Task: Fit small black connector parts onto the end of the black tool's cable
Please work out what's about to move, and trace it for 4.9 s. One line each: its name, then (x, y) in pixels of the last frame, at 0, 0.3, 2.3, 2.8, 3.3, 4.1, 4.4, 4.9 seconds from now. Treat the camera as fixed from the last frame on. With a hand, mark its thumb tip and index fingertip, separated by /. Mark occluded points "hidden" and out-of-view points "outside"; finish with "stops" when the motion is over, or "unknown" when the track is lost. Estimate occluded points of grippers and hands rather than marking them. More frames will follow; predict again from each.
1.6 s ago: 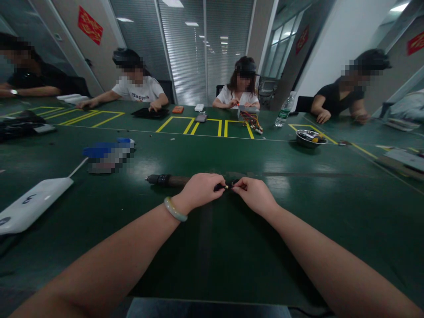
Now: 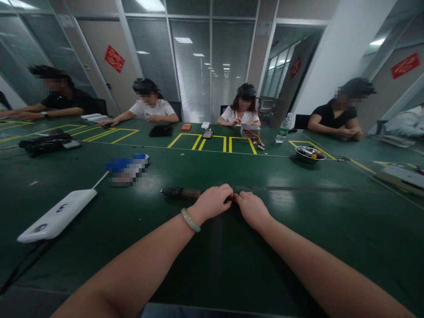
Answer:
black and brown electric screwdriver with cable: (197, 194) (198, 194) hidden hidden hidden (208, 193) stops
left hand: (230, 202)/(232, 199) (235, 203)/(234, 196) (236, 221)/(229, 220) (236, 221)/(229, 220) (239, 220)/(231, 219) (239, 206)/(237, 185) (238, 204)/(237, 188) (235, 208)/(235, 194)

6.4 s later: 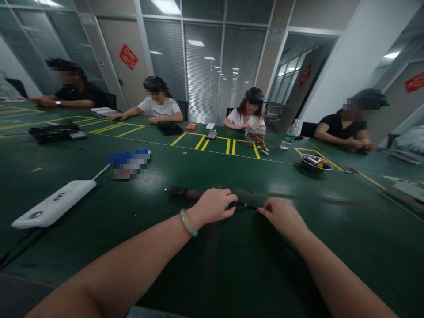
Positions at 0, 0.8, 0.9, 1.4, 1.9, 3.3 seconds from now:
right hand: (260, 208)/(265, 212) (253, 216)/(252, 217) (251, 214)/(251, 215) (248, 206)/(248, 207) (246, 208)/(246, 209) (243, 203)/(240, 202)

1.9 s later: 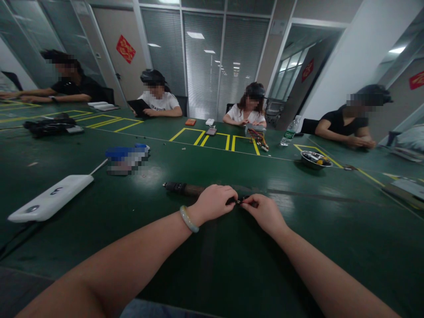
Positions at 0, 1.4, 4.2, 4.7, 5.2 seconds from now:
black and brown electric screwdriver with cable: (199, 192) (199, 192) (380, 224) (380, 224) (271, 202)
left hand: (235, 203)/(236, 200) (235, 203)/(236, 200) (236, 231)/(229, 228) stops
right hand: (245, 204)/(244, 205) (242, 199)/(239, 198) unknown

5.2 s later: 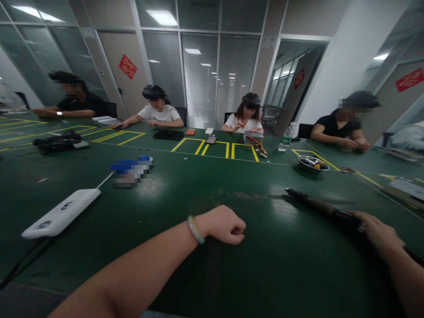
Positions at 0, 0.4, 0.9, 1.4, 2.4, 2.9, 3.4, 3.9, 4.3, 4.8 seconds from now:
black and brown electric screwdriver with cable: (271, 208) (229, 201) (203, 202) (201, 203) (192, 200) (192, 201) (194, 201) stops
left hand: (242, 239)/(234, 236) (246, 217)/(248, 209) (238, 213)/(240, 193) (235, 213)/(236, 205) (229, 205)/(228, 201) (228, 208)/(229, 204) (230, 211)/(230, 208) stops

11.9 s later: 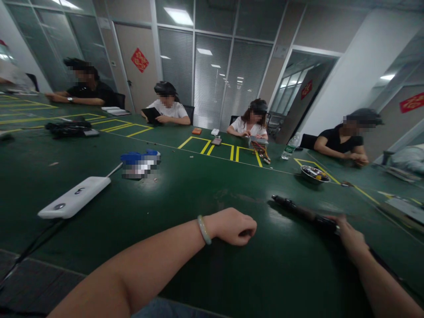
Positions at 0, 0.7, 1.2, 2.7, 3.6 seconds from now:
black and brown electric screwdriver with cable: (307, 215) (199, 201) (197, 201) (199, 203) (202, 199)
left hand: (248, 238)/(252, 236) (240, 200)/(245, 187) (242, 199)/(233, 201) (238, 213)/(234, 205) (237, 210)/(235, 205)
right hand: (332, 212)/(321, 216) (227, 207)/(227, 194) (283, 258)/(284, 257) (254, 214)/(256, 212) (263, 216)/(270, 223)

